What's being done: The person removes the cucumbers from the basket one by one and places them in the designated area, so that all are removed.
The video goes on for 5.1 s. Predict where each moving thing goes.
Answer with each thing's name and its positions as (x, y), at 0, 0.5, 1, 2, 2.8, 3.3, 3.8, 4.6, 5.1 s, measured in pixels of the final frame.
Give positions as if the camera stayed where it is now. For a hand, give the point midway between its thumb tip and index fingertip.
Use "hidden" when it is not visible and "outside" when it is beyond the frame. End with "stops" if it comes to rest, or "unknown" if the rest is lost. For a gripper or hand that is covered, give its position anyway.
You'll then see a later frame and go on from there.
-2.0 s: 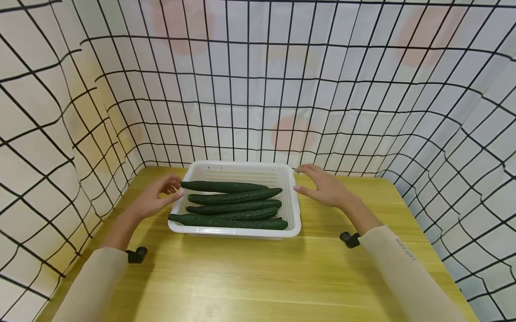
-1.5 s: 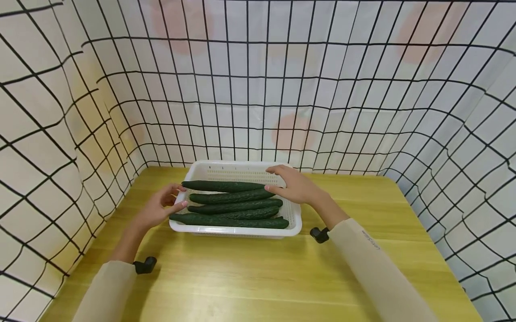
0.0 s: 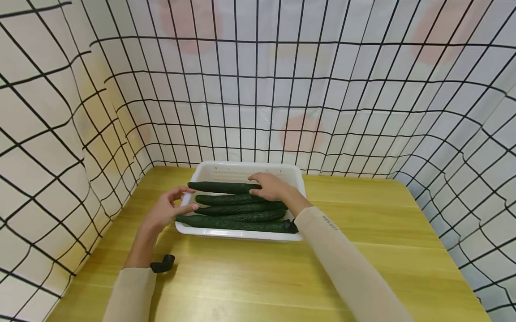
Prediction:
dark green cucumber: (232, 188) (234, 189) (233, 189) (236, 176) (263, 167) (300, 172) (343, 178) (355, 197) (356, 195)
right hand: (252, 184) (249, 189) (248, 188) (254, 175) (284, 167) (319, 172) (359, 181) (368, 196) (366, 194)

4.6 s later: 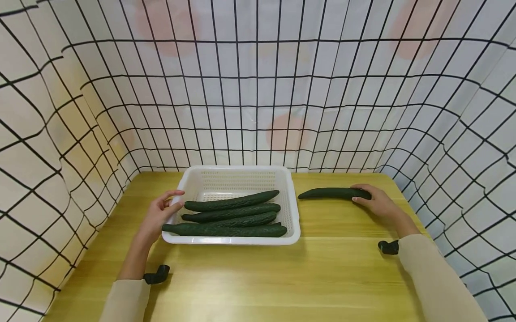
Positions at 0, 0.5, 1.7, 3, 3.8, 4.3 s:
right hand: (355, 191) (354, 189) (333, 173) (254, 165) (244, 173) (239, 185)

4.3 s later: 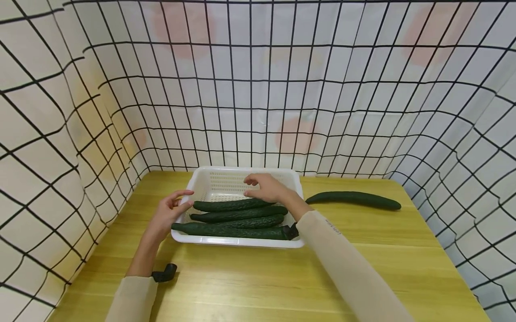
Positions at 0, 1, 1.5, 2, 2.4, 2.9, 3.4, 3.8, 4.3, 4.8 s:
dark green cucumber: (239, 204) (240, 205) (239, 202) (239, 196) (240, 190) (244, 181) (258, 175) (277, 178) (312, 182) (345, 191)
right hand: (247, 187) (250, 203) (250, 202) (250, 195) (251, 189) (256, 180) (274, 174) (293, 178) (325, 183) (355, 193)

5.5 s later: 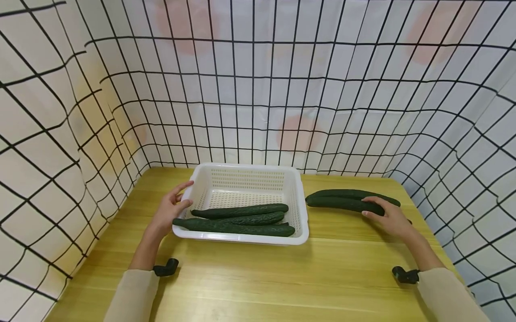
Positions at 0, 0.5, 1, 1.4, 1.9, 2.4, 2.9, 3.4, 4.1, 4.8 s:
right hand: (365, 206) (363, 205) (361, 204) (358, 193) (327, 171) (284, 164) (263, 169) (250, 177) (245, 199) (251, 211)

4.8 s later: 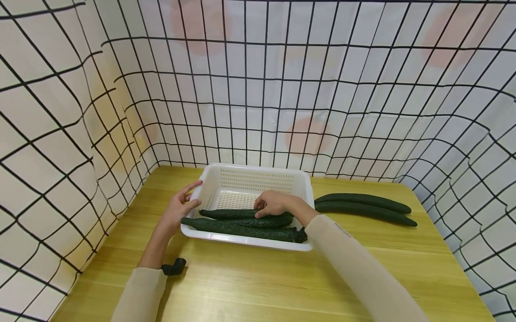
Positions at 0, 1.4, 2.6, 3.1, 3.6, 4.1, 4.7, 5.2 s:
dark green cucumber: (247, 214) (247, 181) (294, 180) (332, 186) (364, 202) (367, 218) stops
right hand: (258, 213) (260, 181) (311, 182) (345, 186) (373, 204) (373, 218) (368, 212) (346, 189)

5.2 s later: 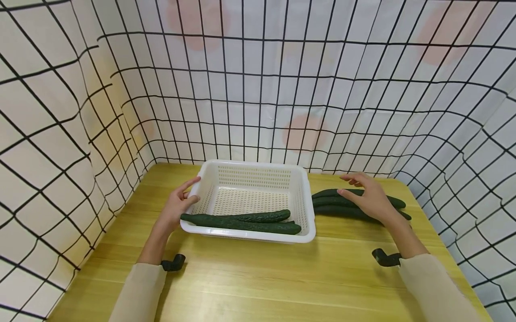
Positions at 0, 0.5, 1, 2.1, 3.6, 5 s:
dark green cucumber: (251, 217) (251, 217) (251, 217) (251, 217) (251, 218) (256, 188)
right hand: (343, 184) (306, 177) (274, 176) (254, 189) (249, 218) (261, 189)

